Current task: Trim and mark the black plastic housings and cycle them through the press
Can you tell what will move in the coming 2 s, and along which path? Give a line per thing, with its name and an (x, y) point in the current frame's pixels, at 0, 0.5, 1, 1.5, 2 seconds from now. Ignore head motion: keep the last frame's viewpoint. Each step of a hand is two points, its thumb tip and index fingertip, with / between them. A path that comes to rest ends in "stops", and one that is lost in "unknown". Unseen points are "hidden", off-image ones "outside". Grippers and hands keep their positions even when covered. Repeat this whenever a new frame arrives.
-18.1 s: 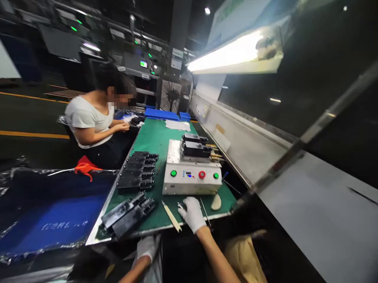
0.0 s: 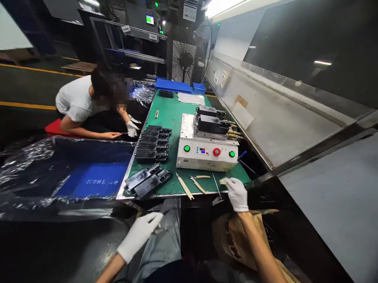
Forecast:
black plastic housing: (151, 184) (158, 180) (149, 187) (157, 192) (160, 193)
cream-handled trimming knife: (184, 186) (182, 183) (173, 221) (184, 231) (198, 228)
left hand: (162, 213)/(163, 219) (163, 188)/(160, 179) (135, 181)/(147, 177) (142, 188)/(152, 179) (149, 185)/(162, 181)
right hand: (228, 183)/(221, 180) (185, 183)/(186, 183) (180, 216)/(170, 222) (182, 233)/(176, 249) (197, 224)/(194, 239)

